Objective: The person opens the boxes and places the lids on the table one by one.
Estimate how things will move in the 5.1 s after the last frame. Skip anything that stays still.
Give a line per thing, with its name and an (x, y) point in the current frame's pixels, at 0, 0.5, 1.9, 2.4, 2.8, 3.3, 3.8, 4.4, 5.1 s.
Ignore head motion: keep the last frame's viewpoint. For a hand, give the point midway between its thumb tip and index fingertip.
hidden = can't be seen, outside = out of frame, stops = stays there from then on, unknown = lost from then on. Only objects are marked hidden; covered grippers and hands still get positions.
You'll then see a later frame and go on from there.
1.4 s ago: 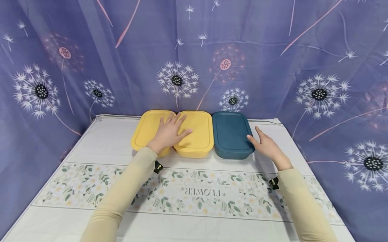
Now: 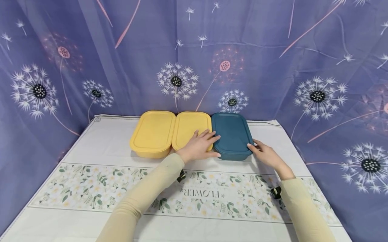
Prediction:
dark teal plastic box: (232, 155) (233, 156) (242, 158) stops
dark teal plastic lid: (232, 132) (231, 132) (237, 134) (237, 134) (237, 135) (238, 135) (239, 135) stops
left hand: (222, 146) (222, 146) (231, 152) (230, 148) (226, 142) (226, 143) (230, 146) (232, 149) (227, 141)
right hand: (252, 141) (253, 142) (261, 142) (262, 144) (262, 149) (263, 148) (268, 147) stops

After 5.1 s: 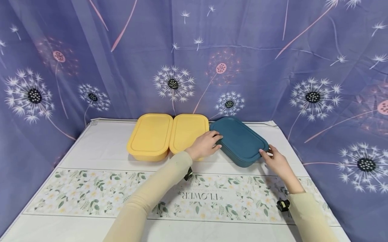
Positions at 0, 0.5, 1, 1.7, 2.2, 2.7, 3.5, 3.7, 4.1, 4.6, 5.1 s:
dark teal plastic box: (240, 160) (240, 160) (240, 159) (242, 156) (243, 157) (243, 158) (246, 158) (247, 157) stops
dark teal plastic lid: (239, 138) (239, 138) (240, 138) (243, 139) (244, 140) (244, 140) (246, 141) (248, 140) stops
left hand: (224, 142) (225, 143) (227, 146) (235, 154) (236, 156) (229, 150) (233, 154) (235, 154) (236, 154) (237, 153) (236, 147)
right hand: (267, 147) (268, 146) (271, 142) (275, 140) (276, 139) (275, 145) (278, 142) (279, 142) (280, 140) stops

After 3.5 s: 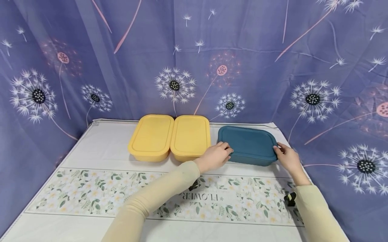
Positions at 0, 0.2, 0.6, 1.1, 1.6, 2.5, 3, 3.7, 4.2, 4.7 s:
left hand: (234, 155) (235, 155) (237, 155) (238, 154) (237, 148) (226, 149) stops
right hand: (279, 144) (280, 143) (280, 141) (281, 140) (281, 140) (281, 140) (282, 140) (281, 139) (279, 134) (266, 137)

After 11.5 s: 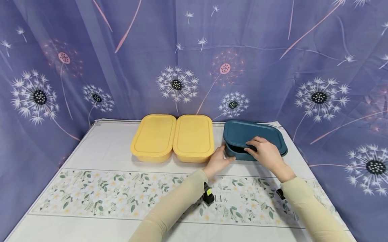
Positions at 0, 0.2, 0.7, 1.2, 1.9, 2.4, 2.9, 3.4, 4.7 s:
dark teal plastic box: (246, 155) (246, 155) (248, 154) (249, 155) (249, 155) (251, 154) (259, 149) stops
left hand: (232, 150) (232, 150) (232, 150) (232, 150) (232, 150) (232, 150) (232, 154) (234, 152) (236, 138)
right hand: (248, 148) (249, 148) (250, 145) (250, 144) (250, 144) (255, 145) (262, 146) (270, 145) (274, 145)

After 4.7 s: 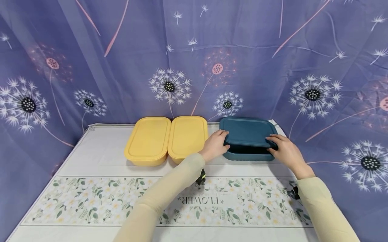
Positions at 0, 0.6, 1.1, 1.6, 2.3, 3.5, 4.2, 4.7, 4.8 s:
dark teal plastic lid: (249, 132) (248, 132) (249, 131) (250, 129) (252, 126) (259, 117) (264, 123) (263, 132) (263, 134)
left hand: (231, 139) (231, 141) (231, 137) (232, 135) (234, 130) (237, 116) (237, 114) (237, 117) (236, 118)
right hand: (269, 144) (269, 144) (271, 142) (275, 137) (278, 133) (290, 117) (301, 115) stops

